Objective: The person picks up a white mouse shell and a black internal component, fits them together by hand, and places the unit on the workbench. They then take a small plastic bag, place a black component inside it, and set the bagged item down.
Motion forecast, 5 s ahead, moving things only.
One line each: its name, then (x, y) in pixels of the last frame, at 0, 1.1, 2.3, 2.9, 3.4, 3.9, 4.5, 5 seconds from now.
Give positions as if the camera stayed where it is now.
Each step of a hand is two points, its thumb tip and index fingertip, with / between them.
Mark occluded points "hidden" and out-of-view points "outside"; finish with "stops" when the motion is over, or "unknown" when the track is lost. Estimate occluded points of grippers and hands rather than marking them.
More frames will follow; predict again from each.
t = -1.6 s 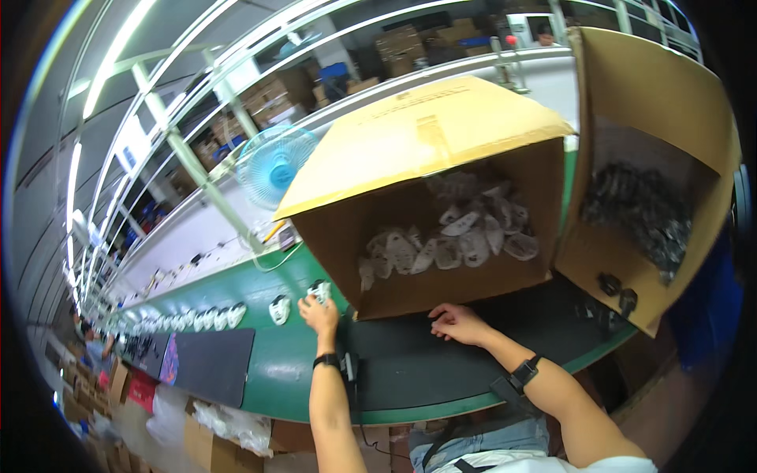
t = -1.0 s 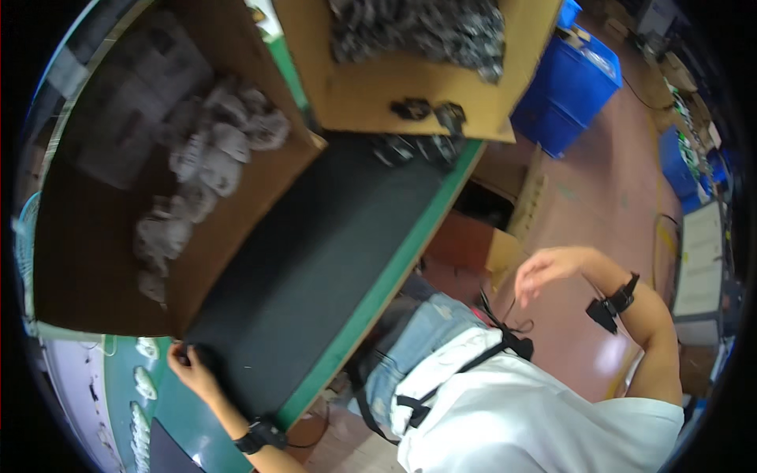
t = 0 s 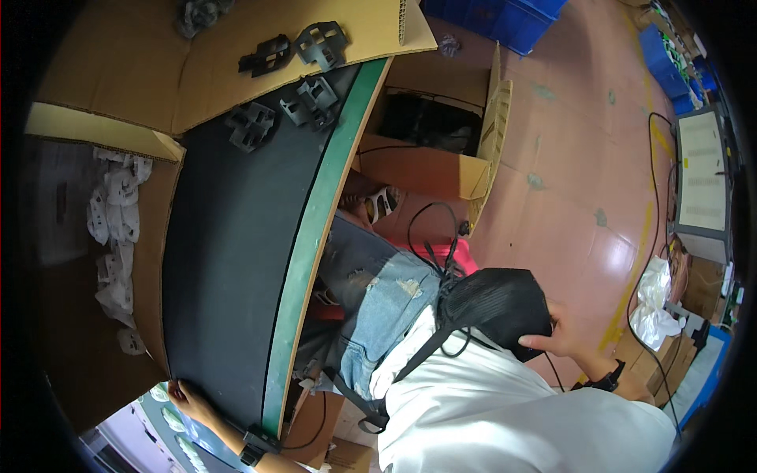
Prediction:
black mouse component: hidden hidden hidden hidden hidden hidden (295, 276) (222, 347)
left hand: (177, 382)/(172, 378) (178, 382)/(173, 378) (333, 254)/(313, 213) (210, 430)/(193, 404) (230, 336)/(186, 304) (322, 207)/(290, 150) (319, 278)/(297, 241) (222, 342)/(209, 324)

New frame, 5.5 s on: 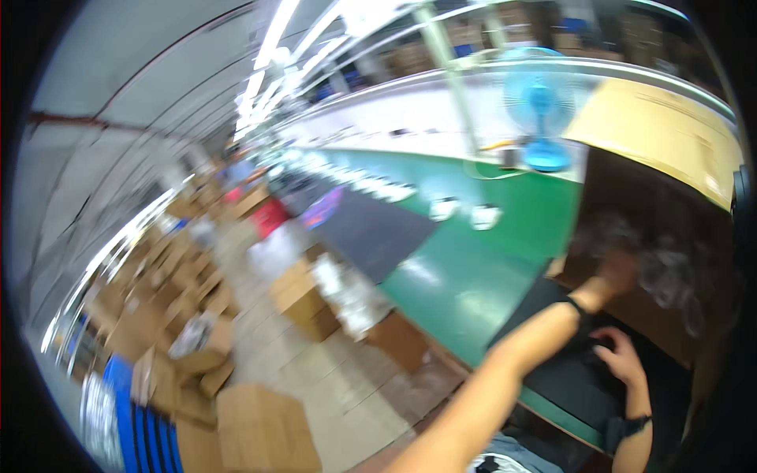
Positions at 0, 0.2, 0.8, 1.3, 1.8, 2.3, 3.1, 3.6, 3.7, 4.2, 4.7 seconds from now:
white mouse shell: hidden hidden (618, 316) (622, 320) (610, 324) (616, 308) (622, 320) (626, 327) stops
black mouse component: (601, 346) (591, 342) hidden hidden (634, 334) (639, 319) (632, 321) stops
left hand: (627, 273)/(629, 259) (624, 259)/(620, 242) (614, 323)/(610, 314) (615, 325)/(625, 309) (620, 321)/(616, 315) (609, 310)/(609, 305) (609, 336)/(606, 320) (611, 324)/(613, 318) (611, 327)/(616, 321) (614, 352)/(612, 326) (612, 351)/(613, 326)
right hand: (597, 353)/(597, 335) (590, 346)/(593, 324) (630, 332)/(639, 316) (645, 331)/(655, 317) (646, 330)/(651, 314) (635, 332)/(642, 318) (619, 334)/(625, 325) (609, 340)/(619, 319) stops

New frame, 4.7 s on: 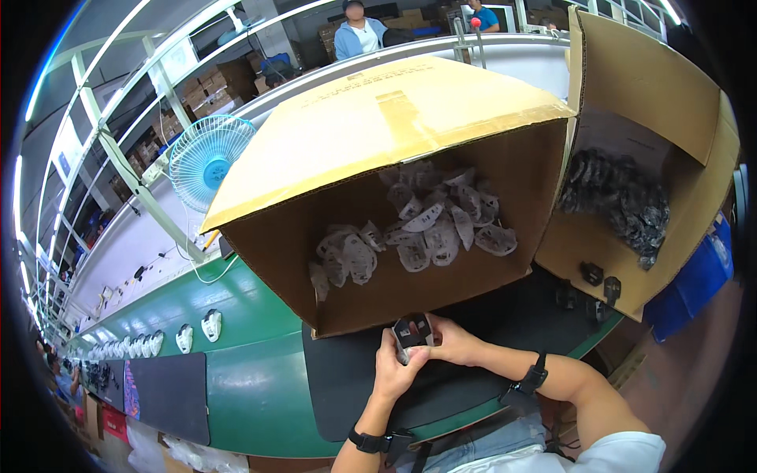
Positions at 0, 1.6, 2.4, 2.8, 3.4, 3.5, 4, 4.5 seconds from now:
white mouse shell: (413, 339) (338, 359) (261, 313) stops
black mouse component: (413, 330) (339, 347) (261, 302) stops
left hand: (428, 349)/(407, 328) (350, 375)/(317, 355) (287, 332)/(268, 324) (335, 321)/(328, 307) (391, 287)/(378, 264) (386, 290)/(376, 268) (350, 300)/(323, 286) (359, 294)/(337, 281)
right hand: (412, 351)/(406, 324) (420, 338)/(420, 338) (417, 343)/(413, 339) (419, 343)/(414, 339) (417, 344)/(412, 341) (415, 346)/(409, 343) (511, 321)/(506, 310) (580, 270)/(580, 263)

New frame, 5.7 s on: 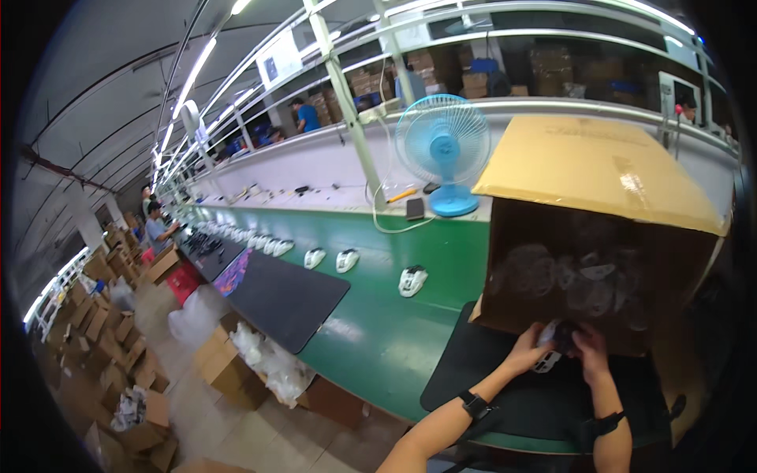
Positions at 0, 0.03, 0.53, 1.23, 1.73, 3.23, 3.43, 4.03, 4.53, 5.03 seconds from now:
white mouse shell: (548, 348) (549, 349) (550, 350) (562, 331) (546, 322) (544, 349) (555, 347) (554, 345) (559, 348) (563, 349)
black mouse component: (565, 338) (567, 339) (569, 344) (581, 328) (558, 344) (560, 345) (565, 343) (561, 343) (568, 343) (568, 338)
left hand: (551, 342)/(548, 326) (554, 342)/(550, 326) (556, 333)/(553, 327) (546, 315)/(545, 318) (543, 316)/(541, 308) (560, 359)/(556, 331) (570, 351)/(562, 332) (570, 346)/(556, 341) (573, 352)/(559, 343) (571, 340)/(568, 328)
right hand: (574, 335)/(574, 323) (577, 336)/(576, 325) (584, 335)/(576, 325) (596, 329)/(591, 315) (575, 340)/(571, 330) (574, 342)/(581, 337) (577, 344)/(583, 339) (576, 341)/(581, 338) (578, 338)/(580, 333) (565, 354)/(575, 332)

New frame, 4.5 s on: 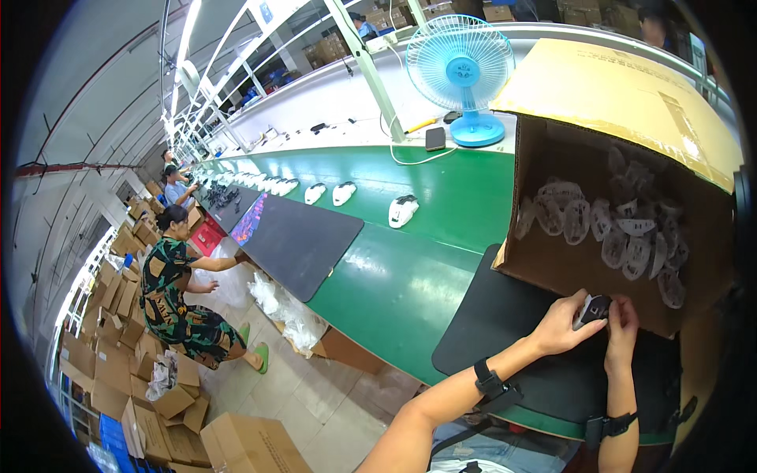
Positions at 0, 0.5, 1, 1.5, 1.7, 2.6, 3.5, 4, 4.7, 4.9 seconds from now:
white mouse shell: (587, 311) (586, 318) (593, 314) hidden hidden (568, 333) (423, 212) stops
black mouse component: (597, 309) (595, 305) (600, 303) (593, 310) (591, 311) (578, 321) (416, 206) stops
black mouse component: hidden hidden hidden hidden hidden hidden hidden hidden (644, 364) (598, 327)
left hand: (602, 324)/(588, 309) (602, 309)/(599, 291) (602, 335)/(592, 296) (600, 311)/(585, 300) (598, 316)/(582, 301) (567, 348)/(565, 307) (462, 237)/(453, 225) (461, 243)/(451, 234) (561, 271)/(568, 257) (588, 267)/(596, 248)
right hand: (609, 305)/(611, 298) (592, 320)/(605, 293) (600, 316)/(610, 289) (615, 303)/(610, 293) (611, 304)/(606, 294) (600, 300)/(591, 294) (566, 325)/(561, 320) (649, 386)/(659, 364) (640, 359)/(643, 349) (592, 334)/(595, 310)

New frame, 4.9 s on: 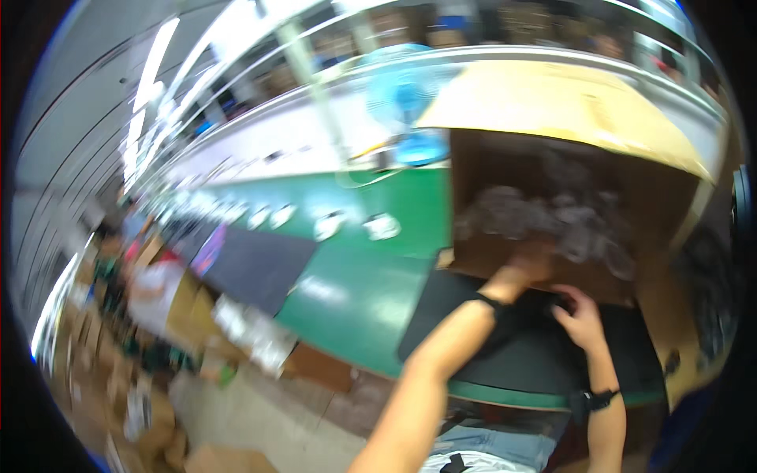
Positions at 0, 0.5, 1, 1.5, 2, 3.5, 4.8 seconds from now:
white mouse shell: hidden hidden hidden (563, 263) (560, 257) (546, 286) (548, 287)
black mouse component: (562, 305) (589, 304) hidden hidden hidden (558, 280) (558, 281)
left hand: (547, 260)/(552, 241) (563, 280)/(535, 263) (555, 267)/(543, 240) (558, 290)/(550, 258) (561, 267)/(547, 247) (543, 271)/(543, 273) (557, 286)/(548, 271)
right hand: (557, 311)/(556, 291) (589, 293)/(590, 283) (589, 263)/(586, 254) (588, 261)/(589, 254) (621, 278)/(619, 269) (561, 285)/(564, 267) (575, 278)/(558, 269)

